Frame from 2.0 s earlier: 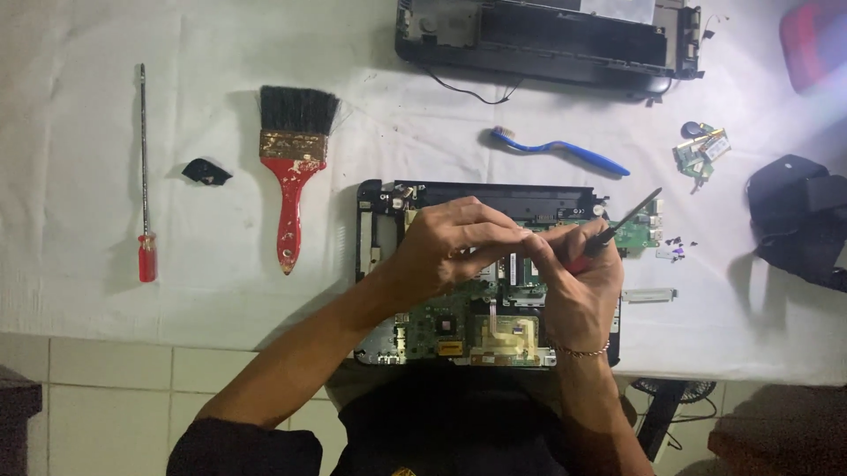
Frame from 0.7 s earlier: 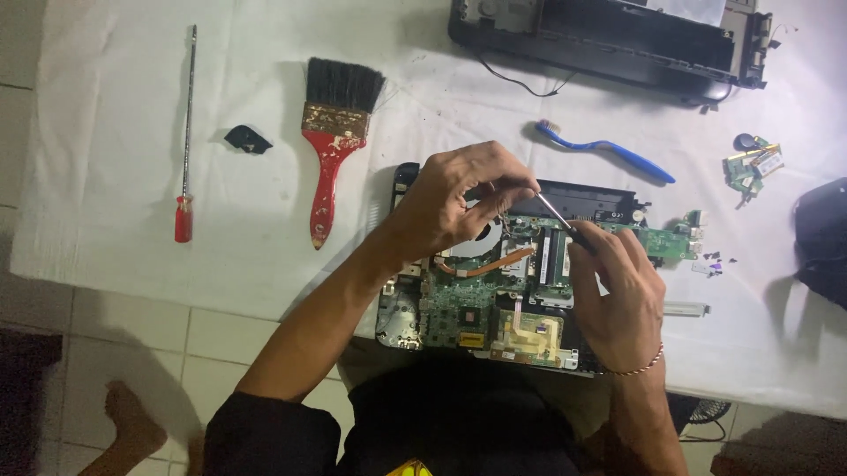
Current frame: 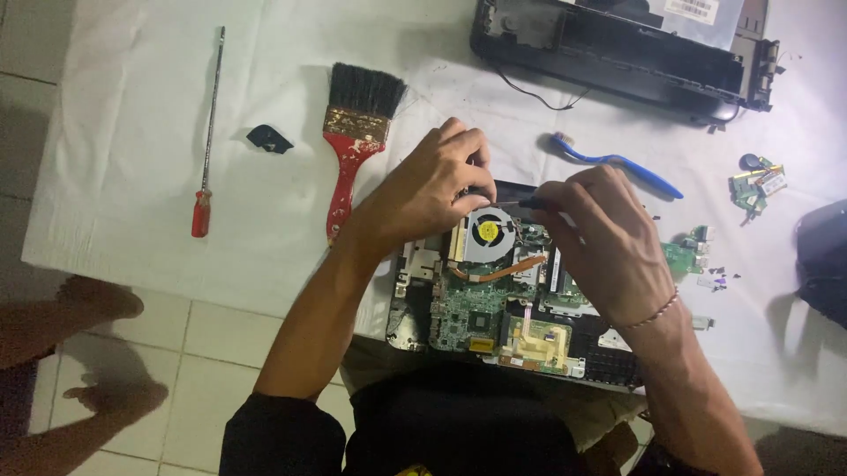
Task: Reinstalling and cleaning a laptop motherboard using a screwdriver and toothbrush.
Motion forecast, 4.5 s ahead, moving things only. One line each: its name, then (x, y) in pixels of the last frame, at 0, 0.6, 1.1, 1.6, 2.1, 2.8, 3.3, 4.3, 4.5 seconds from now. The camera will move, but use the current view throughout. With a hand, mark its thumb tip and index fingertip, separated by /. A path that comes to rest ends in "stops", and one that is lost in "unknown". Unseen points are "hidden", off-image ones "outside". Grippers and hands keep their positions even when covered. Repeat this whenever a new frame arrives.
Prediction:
red and black handled screwdriver: (532, 204) (506, 205) hidden hidden hidden hidden hidden hidden hidden
left hand: (493, 204)/(486, 204) (468, 189)/(465, 210) (465, 190)/(459, 205) (468, 203)/(463, 204) (467, 200)/(450, 202) (464, 200)/(457, 200) (463, 201)/(460, 204) (465, 203)/(450, 191) (465, 211)/(467, 202)
right hand: (536, 209)/(537, 196) (505, 211)/(511, 200) (527, 212)/(498, 200) (500, 200)/(483, 182) (488, 189)/(469, 185) (472, 188)/(463, 177) (488, 193)/(471, 183) (443, 215)/(464, 175) (453, 192)/(473, 172)

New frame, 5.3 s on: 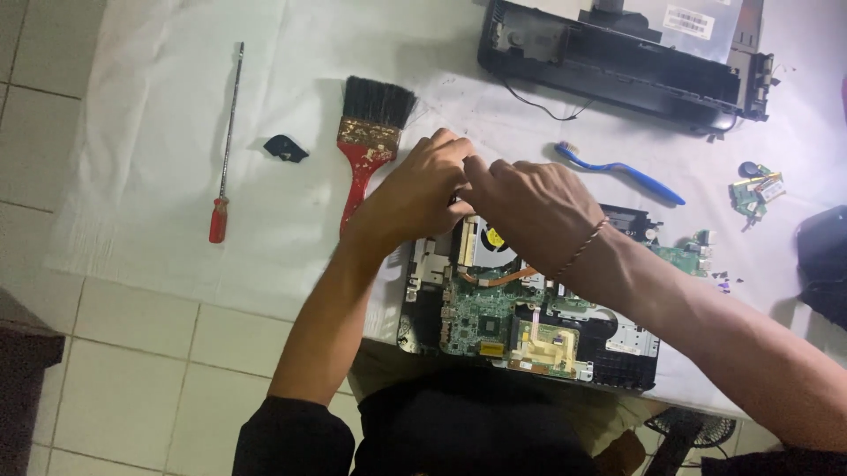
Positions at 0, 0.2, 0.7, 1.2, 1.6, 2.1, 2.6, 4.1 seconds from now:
left hand: (475, 208)/(459, 206) (476, 207)/(467, 207) (474, 210)/(459, 209) (472, 208)/(459, 207) (473, 210)/(470, 210) (473, 210)/(465, 207) (471, 212)/(467, 208) (461, 211)/(483, 178)
right hand: (490, 210)/(487, 189) (492, 212)/(470, 187) (498, 207)/(485, 192) (505, 213)/(486, 187) (481, 213)/(485, 188) (495, 212)/(483, 185) (479, 214)/(486, 183) (499, 218)/(478, 194)

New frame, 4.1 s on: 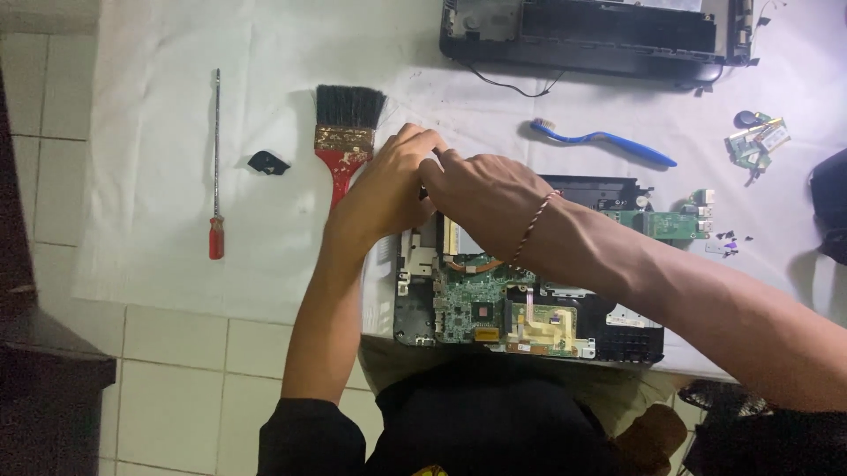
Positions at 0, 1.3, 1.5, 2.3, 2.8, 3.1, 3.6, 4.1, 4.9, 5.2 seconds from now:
red and black handled screwdriver: hidden (836, 276) outside outside (846, 281) (770, 257) (780, 246) (778, 233) (775, 211) (775, 211)
green laptop motherboard: (517, 275) (538, 253) (541, 249) (575, 188) (536, 151) (521, 152) (513, 150) (498, 133) (484, 125) (482, 134)
blue toothbrush: (602, 138) (602, 138) (602, 138) (602, 138) (602, 138) (602, 138) (602, 138) (608, 132) (571, 209) (571, 202)
left hand: (435, 202)/(451, 167) (545, 292)/(546, 204) (543, 287)/(543, 212) (558, 259)/(554, 180) (493, 132)/(594, 153) (479, 133)/(581, 154) (471, 127)/(573, 147) (449, 134)/(549, 136) (452, 114)/(542, 97) (450, 129)/(535, 97)
right hand: (469, 204)/(446, 184) (744, 284)/(755, 269) (776, 284)/(781, 271) (801, 289)/(801, 277) (778, 279)/(788, 269) (718, 264)/(732, 252) (704, 218)/(726, 213) (634, 145)/(630, 133) (588, 195)/(599, 202) (585, 193)/(596, 196)

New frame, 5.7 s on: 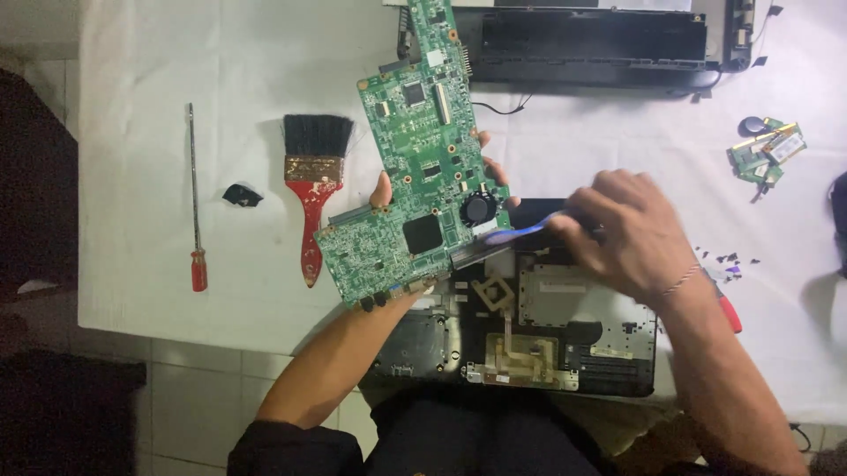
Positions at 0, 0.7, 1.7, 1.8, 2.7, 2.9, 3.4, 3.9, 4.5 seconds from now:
green laptop motherboard: (427, 173) (434, 166) (434, 166) (433, 163) (446, 172) (449, 175) (450, 194) (444, 190) (439, 184)
blue toothbrush: (548, 223) (551, 224) (527, 236) (568, 217) (567, 197) (572, 195) (603, 190) (591, 196) (607, 188)
left hand: (393, 175)/(492, 135) (390, 169)/(494, 136) (403, 158)/(507, 137) (394, 165)/(498, 146) (401, 161)/(508, 144) (409, 161)/(503, 144) (432, 165)/(499, 144) (422, 169)/(485, 138) (413, 173)/(487, 140)
right hand: (547, 224)/(575, 222) (555, 220)/(580, 215) (527, 231)/(557, 227) (558, 214)/(588, 213) (570, 190)/(587, 201) (577, 188)/(582, 204) (557, 224)/(520, 202) (550, 233)/(513, 200) (561, 246)/(511, 208)

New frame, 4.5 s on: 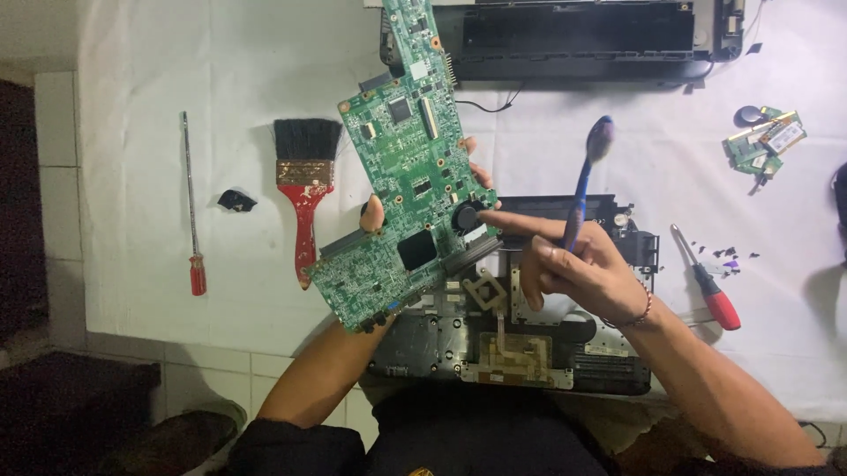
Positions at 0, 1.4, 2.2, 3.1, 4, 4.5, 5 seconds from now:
green laptop motherboard: (420, 190) (436, 185) (454, 197) (467, 199) (494, 220) (503, 231) (485, 218)
blue toothbrush: (582, 189) (556, 210) (570, 186) (565, 189) (573, 235) (591, 198) (606, 163)
left hand: (393, 180)/(466, 145) (391, 176)/(495, 159) (414, 174)/(527, 180) (422, 185)/(541, 196) (443, 175)/(566, 196) (431, 185)/(548, 204) (429, 182)/(549, 204)
right hand: (537, 249)/(489, 212) (566, 188)/(594, 212) (589, 165)/(608, 197) (579, 181)/(600, 205) (557, 209)/(557, 205) (558, 207)/(561, 197) (583, 200)/(588, 183)

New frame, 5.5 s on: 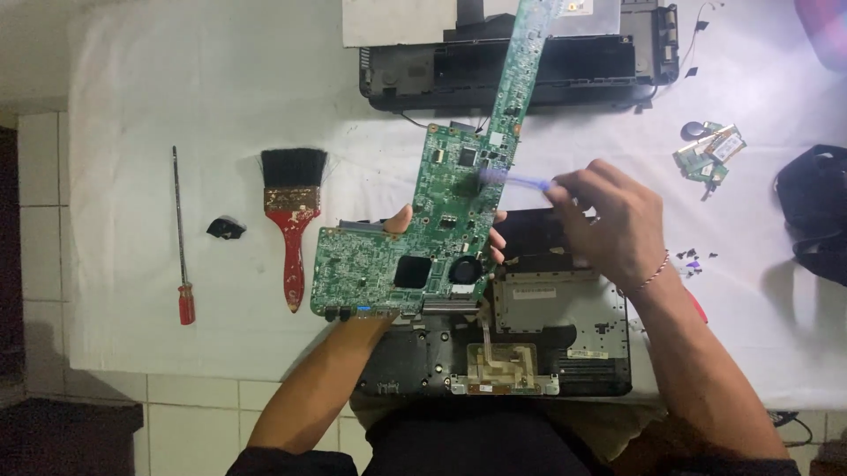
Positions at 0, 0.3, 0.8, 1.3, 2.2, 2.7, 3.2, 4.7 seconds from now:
blue toothbrush: (548, 186) (546, 192) (551, 185) (553, 191) (540, 203) (537, 200) (523, 208) (523, 206)
left hand: (394, 206)/(500, 218) (393, 205)/(500, 217) (393, 207)/(497, 221) (395, 201)/(497, 217) (396, 199)/(494, 220) (402, 196)/(495, 219) (393, 197)/(480, 219) (399, 197)/(482, 205)
right hand: (547, 185)/(553, 188) (543, 198)/(549, 196) (548, 187)/(552, 191) (557, 191)/(556, 193) (544, 208)/(541, 204) (542, 204)/(540, 193) (527, 212)/(528, 201) (541, 212)/(538, 206)

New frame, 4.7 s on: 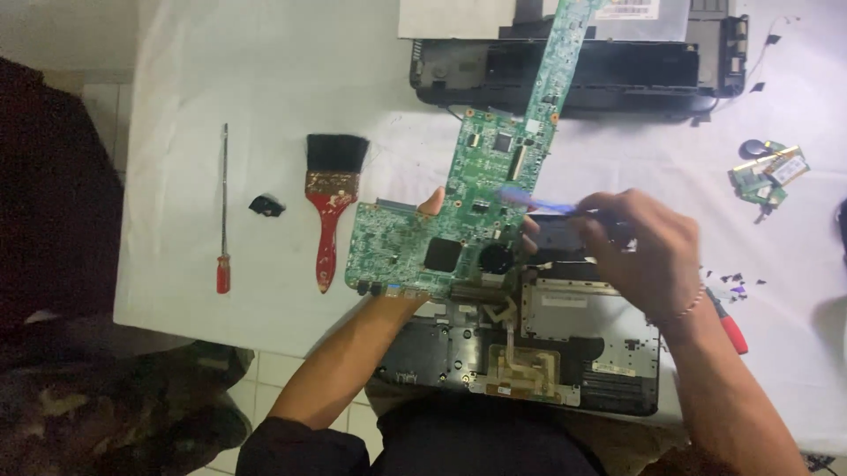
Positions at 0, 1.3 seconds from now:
blue toothbrush: (566, 209) (585, 175)
right hand: (585, 217)/(582, 210) (597, 195)/(603, 181)

